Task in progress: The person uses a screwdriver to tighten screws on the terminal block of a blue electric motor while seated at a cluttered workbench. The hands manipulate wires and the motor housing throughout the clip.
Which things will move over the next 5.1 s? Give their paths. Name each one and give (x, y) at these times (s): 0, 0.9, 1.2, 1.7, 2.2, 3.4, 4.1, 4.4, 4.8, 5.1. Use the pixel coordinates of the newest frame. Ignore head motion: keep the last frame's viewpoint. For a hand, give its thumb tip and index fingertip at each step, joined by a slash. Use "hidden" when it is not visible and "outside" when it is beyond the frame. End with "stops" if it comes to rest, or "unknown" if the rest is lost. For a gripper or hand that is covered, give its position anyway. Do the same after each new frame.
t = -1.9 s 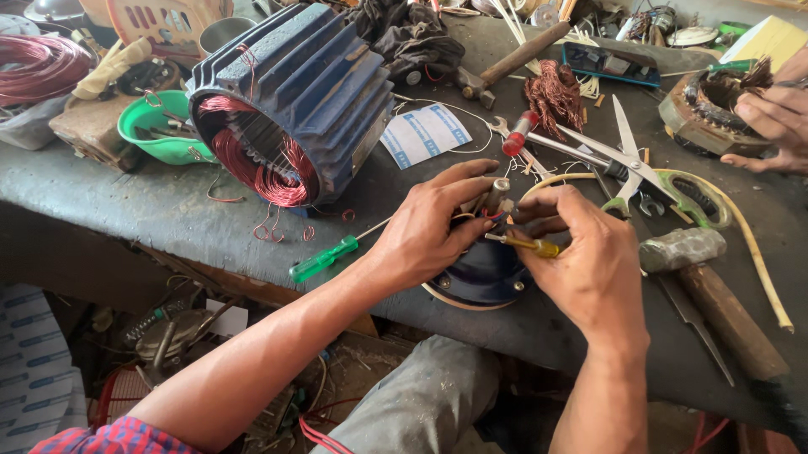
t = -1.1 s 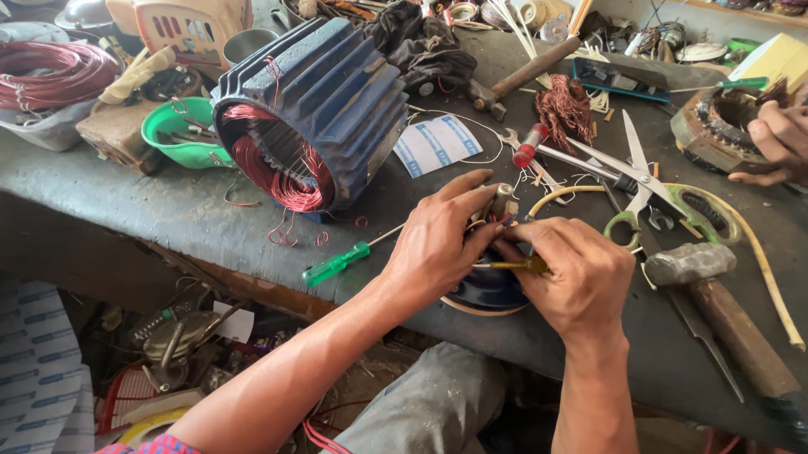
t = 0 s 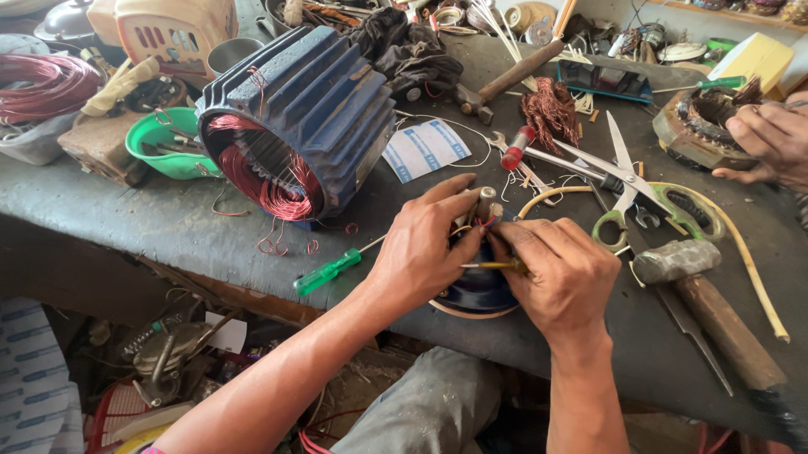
yellow-handled screwdriver: (505, 265) (505, 264) (521, 257) (561, 256) (529, 269) stops
right hand: (498, 236)/(505, 228) (500, 235)/(509, 224) (506, 232)/(517, 220) (565, 273)/(567, 245) (524, 280)/(529, 253) stops

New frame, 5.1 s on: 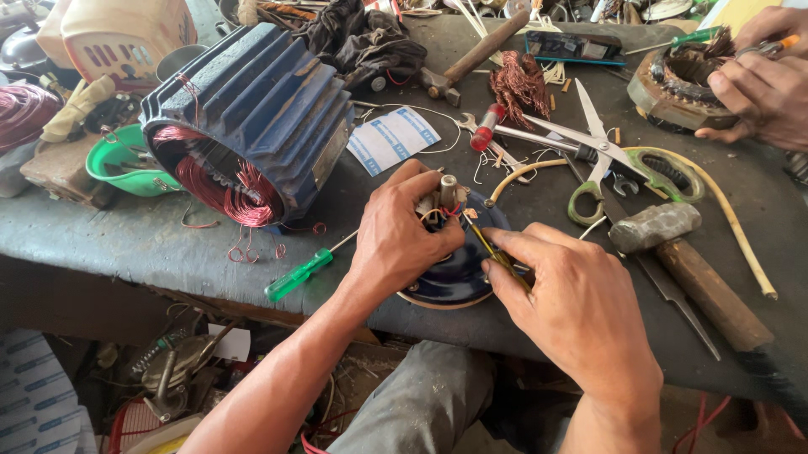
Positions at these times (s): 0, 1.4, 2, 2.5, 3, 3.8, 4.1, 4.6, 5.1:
left hand: (452, 220)/(451, 196) (449, 224)/(461, 191) stops

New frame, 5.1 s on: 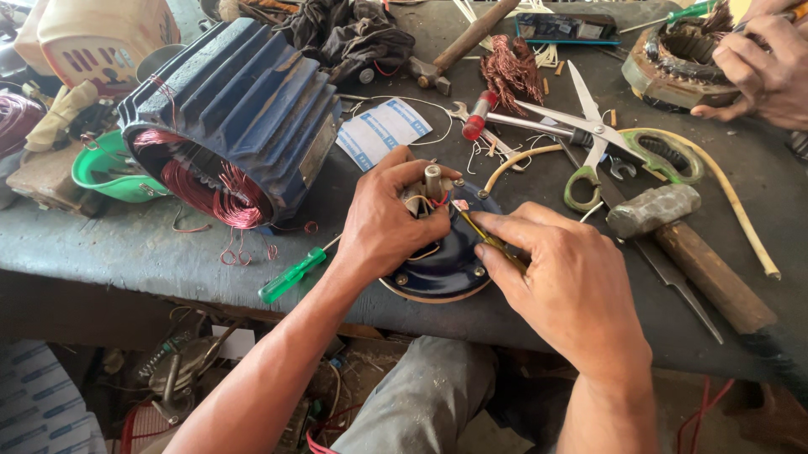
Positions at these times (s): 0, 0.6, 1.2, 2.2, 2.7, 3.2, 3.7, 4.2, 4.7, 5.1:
yellow-handled screwdriver: (485, 236) (489, 236) (487, 239) (487, 238) (487, 237) (490, 236) (501, 228) (493, 231) (480, 220) (476, 220)
right hand: (481, 250)/(475, 220) (488, 253)/(484, 223) (481, 251)/(477, 221) (478, 247)/(467, 212) (480, 249)/(472, 217) (485, 249)/(484, 221) (493, 237)/(486, 208) (489, 244)/(478, 215) (488, 235)/(475, 207) (493, 238)/(482, 218)

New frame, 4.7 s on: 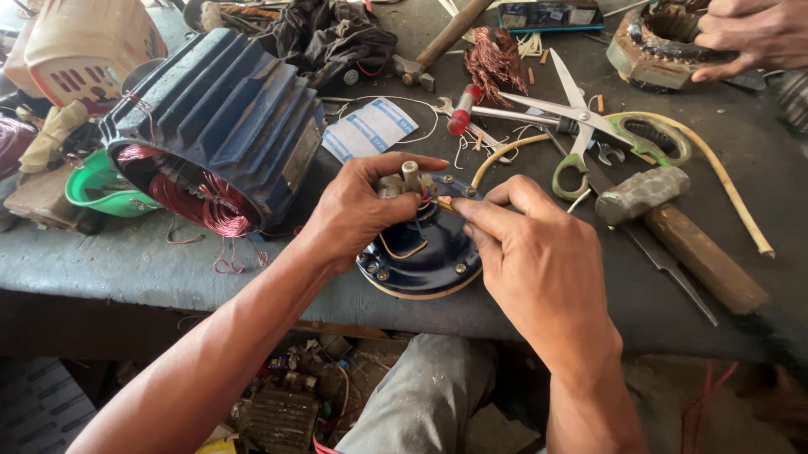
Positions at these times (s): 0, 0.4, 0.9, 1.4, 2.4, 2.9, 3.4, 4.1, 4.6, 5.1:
yellow-handled screwdriver: (460, 213) (456, 213) (467, 215) (466, 220) (479, 228) (476, 229) (460, 227) stops
left hand: (418, 205)/(445, 172) (423, 205)/(445, 172) (419, 205)/(447, 174) (422, 206)/(447, 173) (405, 212)/(444, 170) stops
right hand: (468, 227)/(453, 201) (473, 230)/(462, 211) (474, 233)/(469, 210) (466, 228)/(464, 211) (476, 237)/(468, 212) (470, 237)/(465, 214) (457, 235)/(458, 218) (455, 234)/(456, 217) (457, 236)/(459, 211) (458, 230)/(466, 214)

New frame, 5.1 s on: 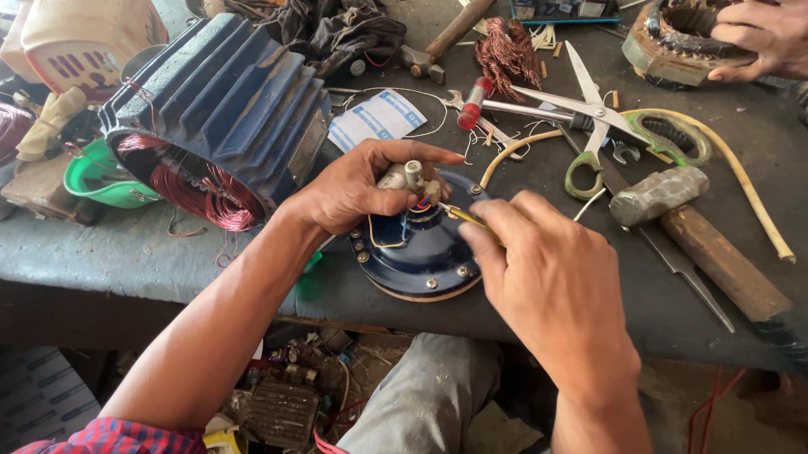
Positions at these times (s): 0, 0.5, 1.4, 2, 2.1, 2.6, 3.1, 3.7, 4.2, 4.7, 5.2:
yellow-handled screwdriver: (475, 222) (468, 215) (474, 215) (482, 231) (480, 231) (472, 228) (476, 221) (459, 210) (478, 224) (481, 224) (512, 219)
left hand: (415, 207)/(455, 160) (411, 206)/(453, 158) (412, 206)/(454, 158) (415, 208)/(453, 160) (412, 208)/(455, 162) (423, 206)/(451, 167) (428, 201)/(453, 164) (430, 198)/(453, 164) (430, 199)/(456, 163) stops
right hand: (468, 228)/(477, 211) (469, 230)/(470, 209) (479, 232)/(471, 205) (474, 248)/(474, 218) (471, 247)/(471, 218) (464, 237)/(465, 212) (470, 232)/(471, 206) (465, 235)/(463, 208) (472, 238)/(472, 212) (472, 237)/(472, 212) (505, 234)/(496, 198)

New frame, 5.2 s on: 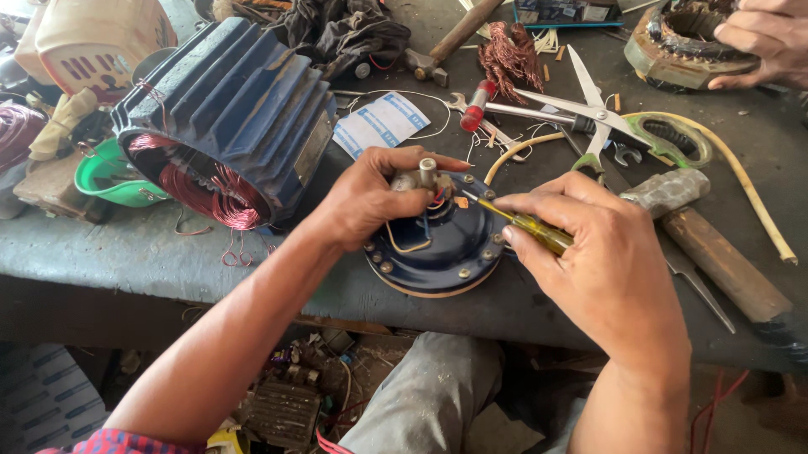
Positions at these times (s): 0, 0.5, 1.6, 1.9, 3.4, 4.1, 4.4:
yellow-handled screwdriver: (515, 218) (499, 220) (488, 228) (470, 215) (490, 224) (488, 223) (471, 219)
left hand: (430, 204)/(460, 173) (419, 204)/(455, 181) (418, 202)/(452, 182) (418, 202)/(452, 178) (417, 203)/(451, 181) stops
right hand: (508, 233)/(500, 198) (494, 229)/(487, 204) (474, 237)/(475, 212) (472, 225)/(476, 214) (481, 235)/(483, 208) (478, 230)/(478, 209) (468, 229)/(474, 215)

